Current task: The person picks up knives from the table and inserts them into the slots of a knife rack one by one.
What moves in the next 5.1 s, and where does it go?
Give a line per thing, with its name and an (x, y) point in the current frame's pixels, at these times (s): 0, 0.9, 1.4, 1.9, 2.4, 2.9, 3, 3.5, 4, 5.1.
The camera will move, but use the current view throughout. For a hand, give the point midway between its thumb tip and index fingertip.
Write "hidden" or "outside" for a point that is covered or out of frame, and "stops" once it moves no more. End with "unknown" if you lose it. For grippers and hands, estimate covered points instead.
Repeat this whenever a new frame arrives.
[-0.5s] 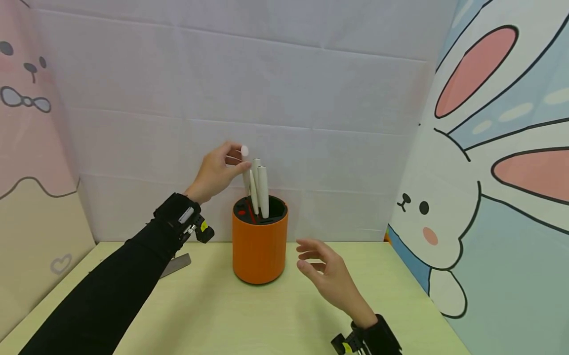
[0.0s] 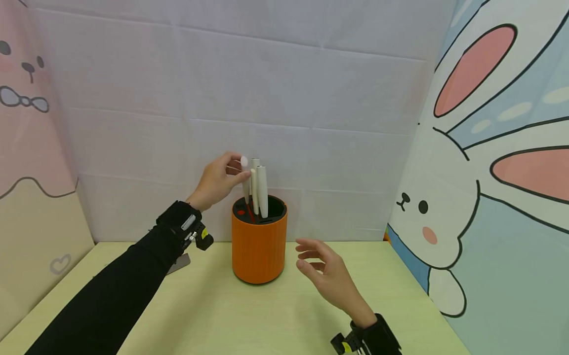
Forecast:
left hand: (246, 168) (244, 171) (241, 171) (234, 180) (219, 213) (211, 253) (211, 259) (211, 274) (214, 281) (161, 279)
right hand: (296, 251) (296, 252) (295, 251) (296, 250) (299, 252) (303, 263) (304, 264) (308, 267) (306, 271) (304, 272)

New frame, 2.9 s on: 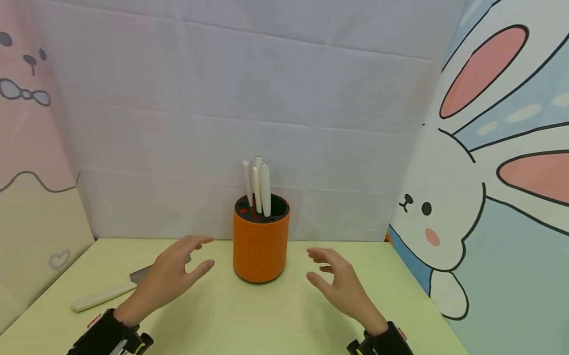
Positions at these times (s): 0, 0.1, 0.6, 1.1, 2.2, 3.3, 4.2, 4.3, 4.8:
rectangular-blade knife with cream handle: (136, 279) (136, 279) (136, 279) (136, 279) (136, 279) (134, 280) (145, 286) (149, 288) (165, 297)
left hand: (213, 251) (213, 258) (213, 273) (216, 280) (162, 277) (121, 294) (132, 298) (135, 300) (149, 310)
right hand: (306, 263) (307, 264) (310, 268) (308, 271) (306, 272) stops

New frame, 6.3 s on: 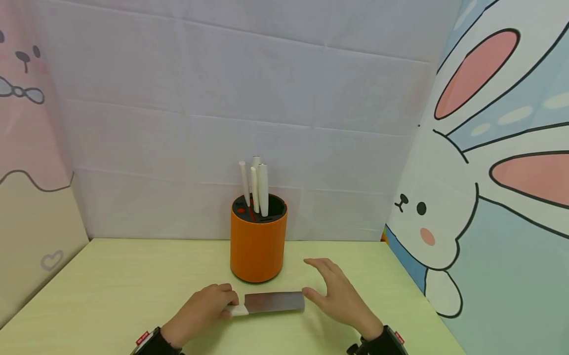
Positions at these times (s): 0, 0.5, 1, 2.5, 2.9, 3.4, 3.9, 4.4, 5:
rectangular-blade knife with cream handle: (247, 305) (269, 306) (273, 310) (273, 312) (273, 312) (273, 312) (273, 312) (273, 312) (277, 305)
left hand: (232, 315) (255, 313) (259, 316) (251, 301) (244, 282) (238, 274) (237, 272) stops
right hand: (303, 274) (302, 274) (302, 274) (296, 281) (279, 292) (253, 312) (248, 320) (250, 319) (255, 307)

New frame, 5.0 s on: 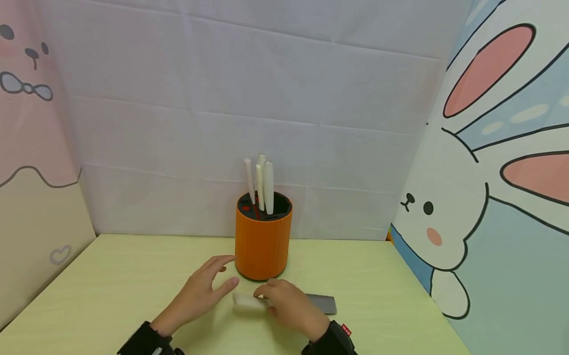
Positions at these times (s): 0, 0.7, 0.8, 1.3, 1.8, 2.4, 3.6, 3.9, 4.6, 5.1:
rectangular-blade knife with cream handle: (283, 304) (288, 279) (290, 277) (291, 266) (288, 263) (287, 263) (284, 264) (285, 264) (282, 256) (270, 206)
left hand: (238, 268) (240, 270) (240, 270) (240, 270) (240, 270) (243, 268) (288, 220) (290, 220) (287, 210) (272, 160)
right hand: (259, 305) (275, 273) (276, 269) (283, 251) (286, 245) (286, 244) (282, 246) (283, 246) (284, 244) (287, 250)

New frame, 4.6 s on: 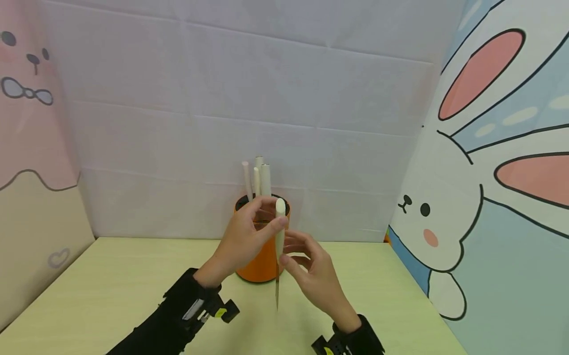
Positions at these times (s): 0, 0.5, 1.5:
rectangular-blade knife with cream handle: (278, 256) (266, 207) (255, 164)
left hand: (284, 212) (268, 162) (257, 117)

